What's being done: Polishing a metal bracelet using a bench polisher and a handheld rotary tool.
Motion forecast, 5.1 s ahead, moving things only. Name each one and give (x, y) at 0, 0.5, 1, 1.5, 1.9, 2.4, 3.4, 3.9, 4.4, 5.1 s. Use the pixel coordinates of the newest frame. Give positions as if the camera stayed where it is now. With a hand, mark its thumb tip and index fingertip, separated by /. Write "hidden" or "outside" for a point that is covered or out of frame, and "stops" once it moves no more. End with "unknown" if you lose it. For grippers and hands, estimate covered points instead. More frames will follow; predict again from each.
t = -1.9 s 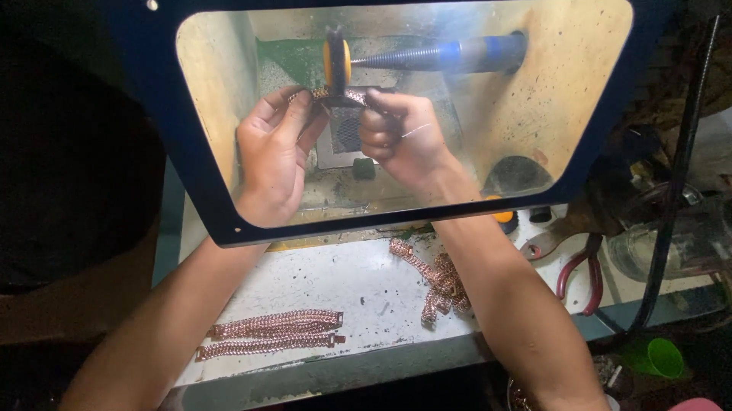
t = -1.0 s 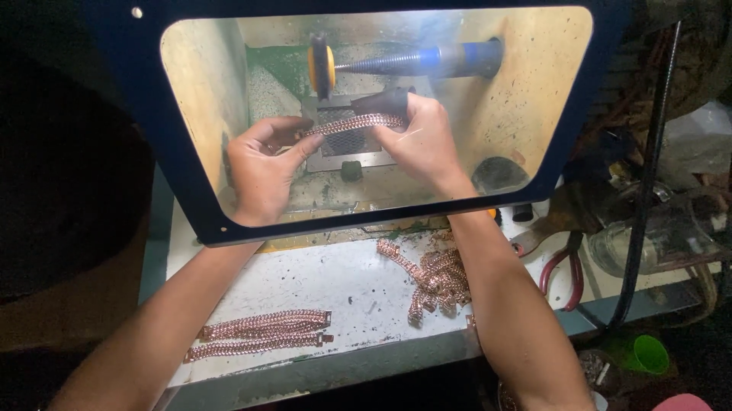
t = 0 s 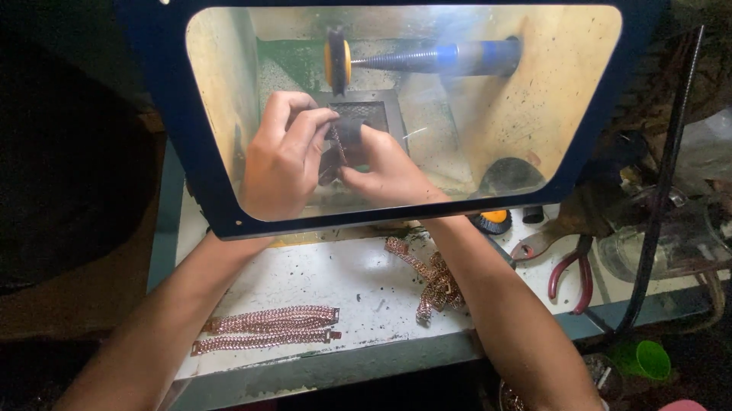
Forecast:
rose-gold chain bracelet: (339, 146) (332, 136) (336, 134) (338, 118) (345, 116) (340, 108) stops
left hand: (321, 116)/(333, 114) (313, 120)/(341, 110) (305, 92)/(322, 91) (322, 96)/(330, 89) (329, 98)/(332, 88) (327, 102)/(332, 93) (328, 99)/(326, 92) (325, 96)/(325, 89) (325, 95)/(322, 87) (325, 104)/(326, 87)
right hand: (329, 168)/(320, 144) (318, 150)/(318, 137) (331, 129)/(326, 128) (330, 111)/(328, 107) (334, 111)/(334, 108) (329, 108)/(328, 113) (333, 104)/(332, 109) (334, 108)/(331, 113) (332, 108)/(331, 110) (331, 121)/(327, 114)

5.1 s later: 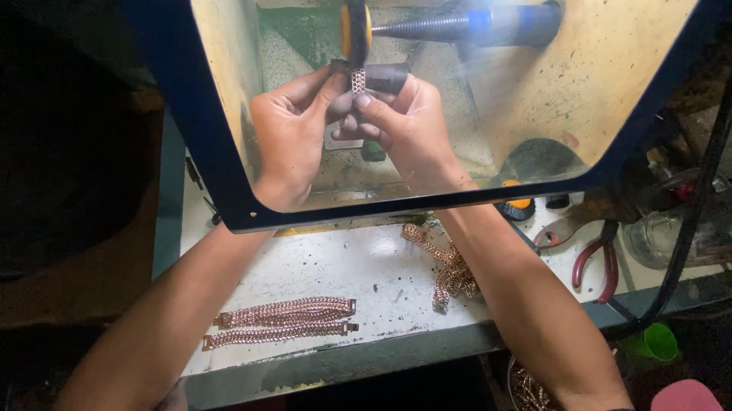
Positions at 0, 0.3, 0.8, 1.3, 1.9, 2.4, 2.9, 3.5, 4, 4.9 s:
rose-gold chain bracelet: (358, 83) (359, 77) (354, 76) (354, 85) (357, 98) (357, 81) (383, 146) (401, 296) (298, 350) (302, 352)
left hand: (345, 78)/(343, 58) (346, 78)/(342, 60) (346, 78)/(346, 56) (345, 81)/(343, 59) (306, 80)/(312, 63) (309, 85)/(320, 74) (380, 162)/(389, 119) (382, 301)/(385, 264) (278, 336)/(284, 316) (228, 345)/(224, 328)
right hand: (354, 97)/(346, 89) (356, 82)/(344, 95) (353, 73)/(343, 88) (355, 82)/(348, 94) (379, 91)/(382, 72) (350, 91)/(369, 89) (397, 138)/(394, 107) (430, 290)/(421, 242) (393, 345)/(373, 308) (466, 308)/(484, 269)

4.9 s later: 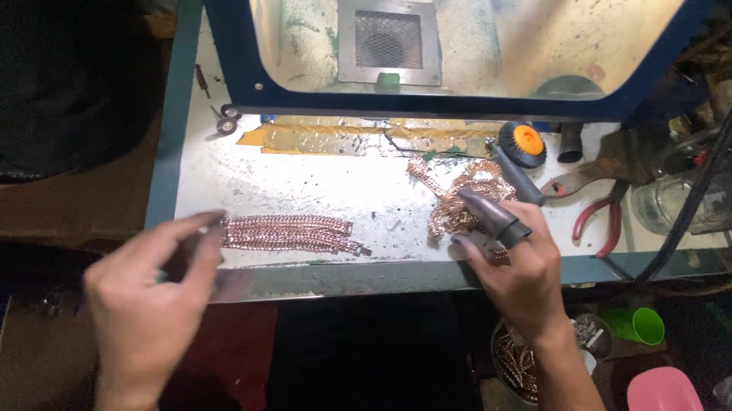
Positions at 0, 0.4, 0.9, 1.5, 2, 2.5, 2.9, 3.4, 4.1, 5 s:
rose-gold chain bracelet: (437, 190) (437, 190) (450, 197) (410, 186) (379, 161) (399, 170) (411, 188) (394, 165) (391, 151) (381, 145)
green polishing compound block: (388, 83) (388, 83) (388, 83) (388, 83) (388, 83) (388, 83) (388, 83) (388, 83) (388, 83) (393, 24)
left hand: (220, 232)/(217, 217) (410, 250)/(415, 223) (424, 211)/(446, 199) (424, 199)/(428, 176) (403, 181)/(384, 144) (397, 169)/(394, 130) (392, 151)/(385, 116) (355, 143)/(313, 117) (374, 101)/(377, 83) (371, 86)/(375, 77)
right hand: (460, 243)/(483, 202) (479, 237)/(507, 198) (527, 233)/(550, 202) (523, 237)/(533, 217) (524, 236)/(529, 205) (422, 240)/(489, 152) (438, 228)/(447, 203) (458, 189)/(438, 195) (426, 100)/(430, 89) (374, 42)/outside

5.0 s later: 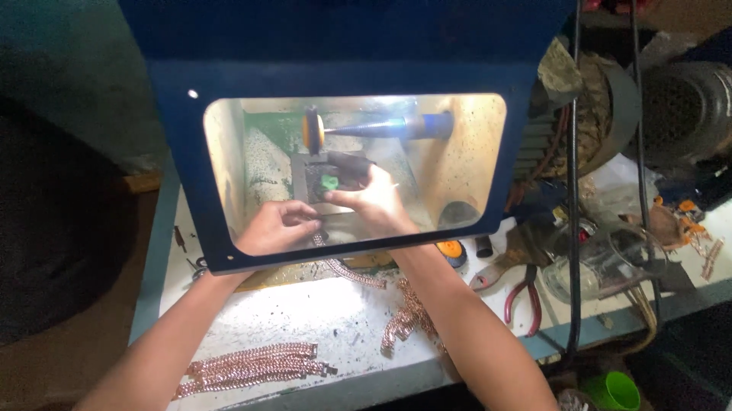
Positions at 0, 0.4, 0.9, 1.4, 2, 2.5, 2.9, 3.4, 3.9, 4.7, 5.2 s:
rose-gold chain bracelet: (336, 266) (335, 265) (336, 265) (333, 264) (332, 263) (332, 264) (333, 263) (333, 266) (333, 264) (323, 230) (321, 206)
green polishing compound block: (329, 184) (319, 161) (320, 160) (323, 160) (333, 172) (323, 177) (319, 164) (313, 164) (322, 163) hidden hidden
left hand: (320, 225)/(323, 216) (320, 224)/(325, 212) (321, 223)/(323, 212) (320, 219)/(323, 201) (319, 218)/(322, 203) (326, 219)/(324, 205) (321, 219)/(323, 203) (321, 219)/(323, 203) (323, 218)/(322, 204) (309, 185)/(303, 178) (299, 168)/(297, 162)
right hand: (316, 200)/(330, 158) (313, 174)/(335, 139) (312, 169)/(336, 134) (311, 170)/(340, 136) (321, 188)/(351, 140) (321, 192)/(338, 145) (314, 173)/(341, 140) (308, 171)/(340, 140) (316, 175)/(350, 141) (321, 188)/(319, 190) (303, 191)/(301, 189)

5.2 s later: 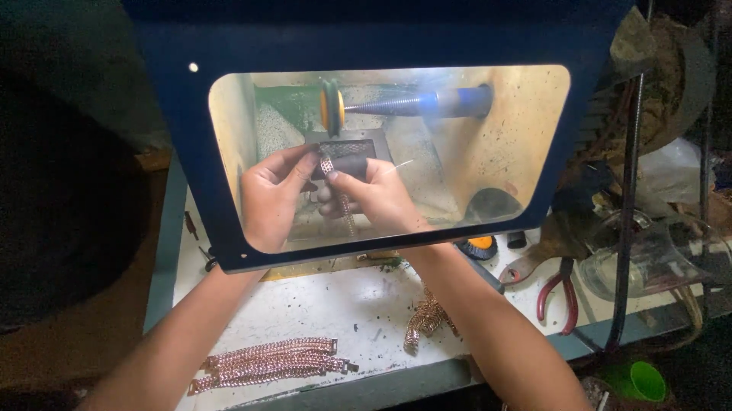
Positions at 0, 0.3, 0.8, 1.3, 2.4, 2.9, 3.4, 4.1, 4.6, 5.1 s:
rose-gold chain bracelet: (341, 194) (341, 175) (335, 172) (334, 169) (335, 160) (335, 150) stops
left hand: (317, 152)/(314, 144) (322, 160)/(325, 136) (313, 171)/(320, 131) (312, 178)/(320, 131) (311, 183)/(319, 133) (314, 184)/(320, 129) (314, 184)/(319, 132) (315, 187)/(322, 133) stops
right hand: (322, 177)/(319, 175) (326, 149)/(326, 142) (317, 150)/(318, 142) (317, 145)/(314, 142) (319, 145)/(321, 144) (315, 146)/(321, 145) (319, 153)/(324, 144) (328, 149)/(327, 143) (330, 159)/(330, 146) (330, 151)/(329, 143)

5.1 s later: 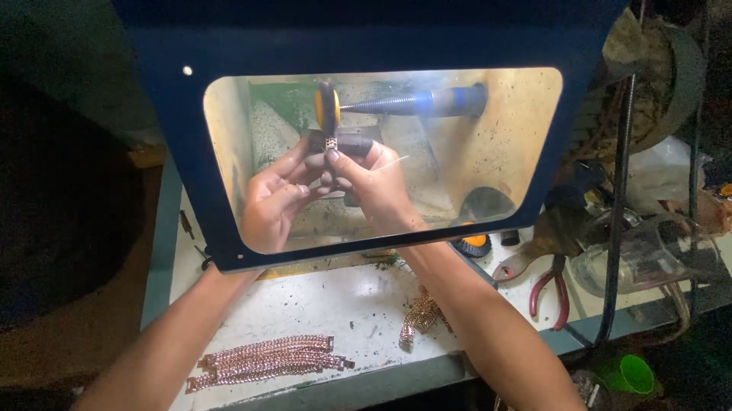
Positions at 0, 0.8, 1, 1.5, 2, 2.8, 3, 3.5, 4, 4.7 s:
rose-gold chain bracelet: (332, 145) (330, 144) (330, 141) (332, 143) (333, 142) (332, 142) (331, 146) (329, 167) (334, 175) (337, 182)
left hand: (310, 190)/(316, 134) (309, 188)/(317, 130) (310, 189)/(315, 130) (307, 190)/(314, 130) (312, 185)/(319, 128) (308, 185)/(315, 130) (302, 187)/(312, 135) (321, 182)/(310, 156) (332, 182)/(342, 186) (329, 178)/(326, 175)
right hand: (326, 151)/(325, 142) (323, 141)/(322, 145) (326, 140)/(323, 147) (330, 143)/(326, 149) (330, 141)/(327, 144) (323, 142)/(322, 148) (323, 149)/(320, 153) (324, 185)/(319, 173) (325, 192)/(322, 180) (339, 177)/(343, 197)

